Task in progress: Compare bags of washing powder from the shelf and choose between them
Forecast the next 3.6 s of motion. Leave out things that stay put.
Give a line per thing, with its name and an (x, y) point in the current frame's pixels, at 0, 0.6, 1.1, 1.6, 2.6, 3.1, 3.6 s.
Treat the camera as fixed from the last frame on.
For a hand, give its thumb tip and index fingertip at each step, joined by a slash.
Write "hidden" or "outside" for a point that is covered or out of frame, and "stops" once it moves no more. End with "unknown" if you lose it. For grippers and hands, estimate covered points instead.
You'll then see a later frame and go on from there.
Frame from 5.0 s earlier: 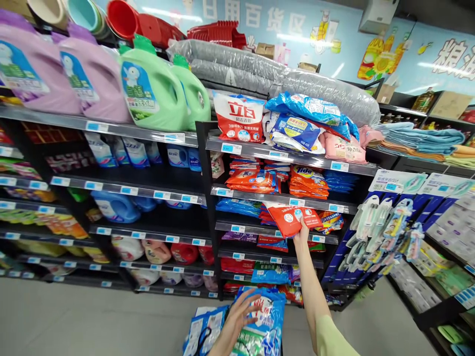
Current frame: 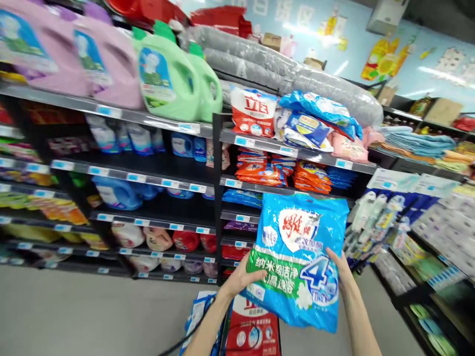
large blue washing powder bag: (297, 259) (305, 239) (299, 231) (281, 238) (264, 284) (256, 305) (270, 296)
left hand: (264, 271)/(266, 251) (272, 245)/(272, 224) (285, 230)/(280, 217) (268, 229)/(264, 221) unknown
right hand: (322, 244)/(319, 238) (344, 244)/(339, 234) (330, 227)/(325, 223) (311, 223)/(306, 221) (290, 239)/(296, 225) (284, 264)/(282, 262) (295, 270)/(290, 271)

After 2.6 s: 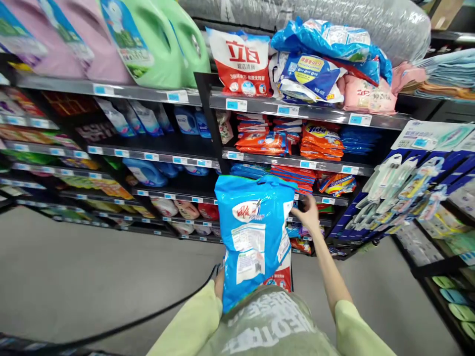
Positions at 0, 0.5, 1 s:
large blue washing powder bag: (269, 248) (265, 265) (277, 259)
right hand: (292, 208)/(301, 196) (291, 233)/(290, 231) (303, 238)/(298, 239)

